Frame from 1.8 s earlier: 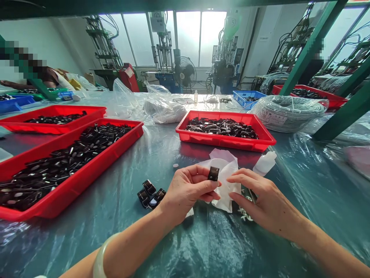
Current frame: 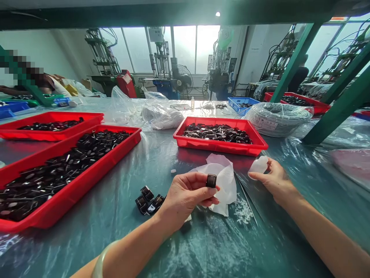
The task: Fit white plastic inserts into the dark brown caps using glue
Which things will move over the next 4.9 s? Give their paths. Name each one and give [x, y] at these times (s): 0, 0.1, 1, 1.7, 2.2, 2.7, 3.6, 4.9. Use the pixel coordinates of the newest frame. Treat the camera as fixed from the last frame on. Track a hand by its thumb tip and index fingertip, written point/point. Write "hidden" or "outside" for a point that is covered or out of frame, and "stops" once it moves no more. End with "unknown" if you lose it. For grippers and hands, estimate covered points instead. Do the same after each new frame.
dark brown cap: [211, 181] [211, 180] [204, 174] [186, 164] [194, 174] [197, 176] [201, 191] [201, 193]
left hand: [220, 189]/[216, 184] [220, 189]/[216, 183] [213, 180]/[209, 176] [194, 169]/[193, 165] [202, 180]/[200, 176] [206, 181]/[204, 177] [200, 198]/[206, 197] [201, 197]/[209, 202]

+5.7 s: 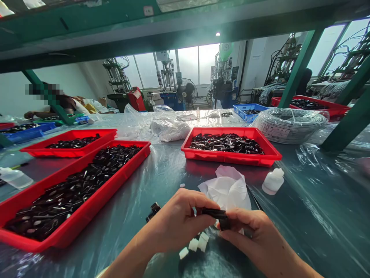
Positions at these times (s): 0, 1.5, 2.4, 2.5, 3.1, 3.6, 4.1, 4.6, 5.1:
dark brown cap: [214, 213] [216, 203] [216, 209] [216, 210] [216, 214] [217, 213] [215, 200] [218, 197] [217, 197]
dark brown cap: [225, 223] [239, 191] [229, 218] [229, 218] [227, 223] [227, 222] [232, 207] [242, 193] [240, 189]
left hand: [216, 220]/[225, 218] [228, 210]/[219, 203] [219, 216]/[227, 212] [218, 215]/[227, 213] [219, 217]/[228, 222] [218, 215]/[227, 221] [221, 205]/[222, 202] [226, 202]/[219, 199] [227, 202]/[220, 201]
right hand: [224, 233]/[216, 229] [234, 199]/[231, 194] [225, 224]/[222, 227] [225, 226]/[221, 227] [223, 229]/[216, 227] [224, 231]/[217, 228] [229, 215]/[224, 210] [237, 195]/[240, 199] [235, 192]/[235, 193]

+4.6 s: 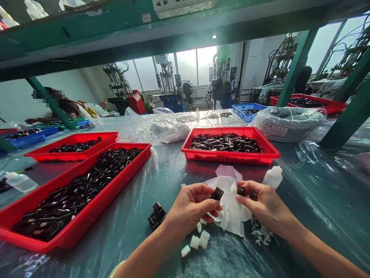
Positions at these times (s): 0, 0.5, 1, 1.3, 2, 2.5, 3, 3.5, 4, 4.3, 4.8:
dark brown cap: [217, 195] [217, 195] [216, 193] [218, 195] [226, 203] [227, 202] [235, 208] [227, 199] [225, 200] [225, 200] [230, 209]
dark brown cap: [241, 191] [239, 186] [239, 194] [246, 184] [238, 193] [242, 191] [240, 191] [248, 181] [244, 181] [242, 183] [237, 199]
white tissue: [229, 202] [229, 202] [228, 201] [230, 200] [225, 192] [226, 192] [228, 192] [238, 201] stops
left hand: [224, 199]/[219, 197] [226, 200]/[220, 199] [223, 198]/[218, 196] [226, 201]/[221, 199] [231, 211]/[232, 209] [233, 211]/[230, 211] [246, 218]/[236, 214] [236, 208]/[228, 208] [233, 206]/[225, 205] [233, 207]/[225, 205] [239, 215]/[230, 211]
right hand: [237, 193]/[240, 197] [234, 190]/[234, 191] [230, 199]/[236, 200] [240, 189]/[239, 187] [233, 198]/[234, 199] [235, 196]/[238, 193] [237, 194]/[237, 194] [243, 186]/[242, 183] [239, 185]/[240, 181] [237, 187]/[235, 186] [243, 203]/[229, 191]

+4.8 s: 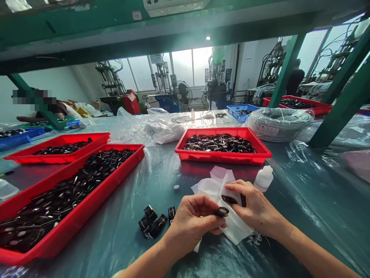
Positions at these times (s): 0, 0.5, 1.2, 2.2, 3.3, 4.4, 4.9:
dark brown cap: [222, 212] [218, 206] [213, 199] [211, 195] [211, 196] [211, 195] [204, 188]
dark brown cap: [229, 200] [234, 211] [234, 211] hidden [240, 202] [224, 204] [224, 204]
white tissue: [224, 201] [224, 201] [223, 208] [224, 207] [228, 205] [216, 194] [216, 194]
left hand: [230, 217]/[222, 213] [227, 212]/[219, 210] [218, 204]/[214, 204] [218, 200]/[213, 201] [219, 201]/[213, 202] [218, 201]/[214, 192] [210, 191]/[208, 194]
right hand: [236, 204]/[222, 192] [227, 195]/[225, 194] [227, 192]/[223, 194] [226, 193]/[219, 180] [239, 206]/[229, 208] [247, 201]/[246, 209] [214, 240]/[208, 247]

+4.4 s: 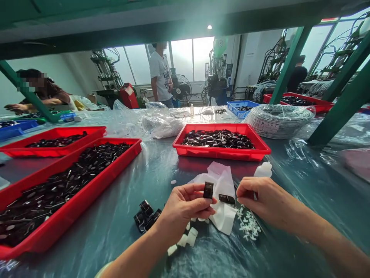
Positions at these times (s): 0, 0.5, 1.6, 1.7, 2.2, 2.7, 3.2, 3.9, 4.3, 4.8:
dark brown cap: [208, 191] [201, 184] [204, 191] [205, 192] [217, 209] [215, 209] [215, 212] [216, 214] [215, 208] [216, 209]
white plastic insert: [194, 232] [194, 232] [204, 231] [207, 227] [217, 201] stops
left hand: [214, 197]/[211, 187] [207, 187]/[205, 189] [215, 196]/[212, 193] [216, 197]/[213, 193] [231, 216]/[226, 212] [231, 217]/[227, 213] [231, 222]/[227, 216] [228, 225]/[227, 217] [228, 216]/[224, 210] [228, 219]/[223, 215]
right hand: [244, 197]/[243, 205] [209, 235]/[204, 242] [210, 234]/[209, 247] [214, 229]/[209, 242] [224, 205]/[215, 204] [221, 205]/[213, 209] [221, 208]/[215, 217] [223, 212]/[210, 213] [227, 203]/[223, 201] [258, 234]/[258, 247]

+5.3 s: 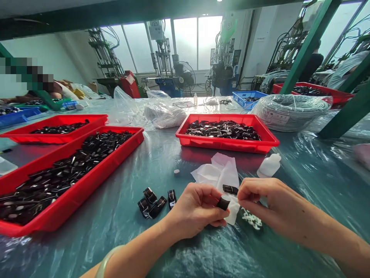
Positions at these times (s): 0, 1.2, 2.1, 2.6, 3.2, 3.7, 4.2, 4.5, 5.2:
dark brown cap: [223, 204] [222, 203] [221, 199] [222, 197] [223, 193] [220, 191] [200, 169] [205, 175] [235, 145]
small white plastic plug: [238, 201] [225, 197] [223, 191] [224, 190] [227, 186] [223, 184] [200, 162] [206, 167] hidden
left hand: [235, 214]/[231, 207] [235, 213]/[229, 207] [233, 211]/[231, 205] [233, 209]/[226, 200] [236, 207]/[221, 194] [235, 203]/[220, 196] [210, 176]/[199, 180] [217, 184]/[204, 188] [212, 176]/[209, 180]
right hand: [244, 200]/[248, 210] [232, 199]/[225, 205] [230, 198]/[223, 198] [226, 196]/[219, 191] [230, 198]/[217, 182] [227, 196]/[213, 183] [223, 197]/[214, 187] [222, 198]/[213, 188] [245, 164]/[236, 157]

